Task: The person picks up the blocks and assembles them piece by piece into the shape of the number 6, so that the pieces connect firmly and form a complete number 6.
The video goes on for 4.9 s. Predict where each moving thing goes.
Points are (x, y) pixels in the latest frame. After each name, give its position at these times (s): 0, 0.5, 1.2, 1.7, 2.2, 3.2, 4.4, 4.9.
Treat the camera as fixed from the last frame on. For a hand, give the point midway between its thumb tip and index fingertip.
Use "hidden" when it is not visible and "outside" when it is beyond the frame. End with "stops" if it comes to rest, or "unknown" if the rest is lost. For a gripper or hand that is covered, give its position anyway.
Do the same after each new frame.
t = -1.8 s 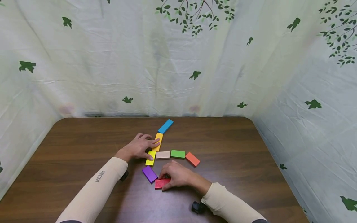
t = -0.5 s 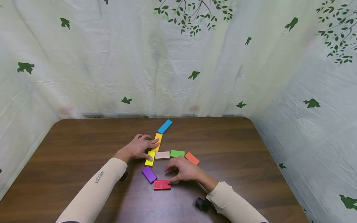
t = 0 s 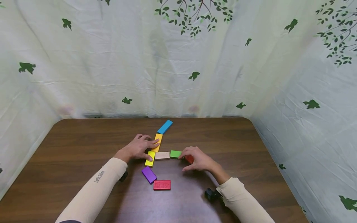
coral orange block: (191, 159) (192, 160) (192, 160) (192, 161) (192, 164) (190, 169) (183, 174) (180, 176)
right hand: (175, 165) (182, 161) (184, 160) (185, 160) (185, 163) (184, 168) (176, 175) (173, 176)

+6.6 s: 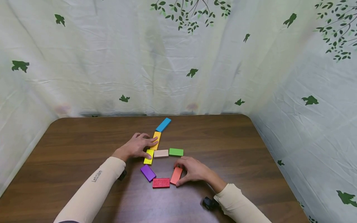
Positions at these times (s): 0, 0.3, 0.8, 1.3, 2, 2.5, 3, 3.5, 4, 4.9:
right hand: (170, 175) (173, 166) (172, 155) (170, 155) (169, 155) (170, 156) stops

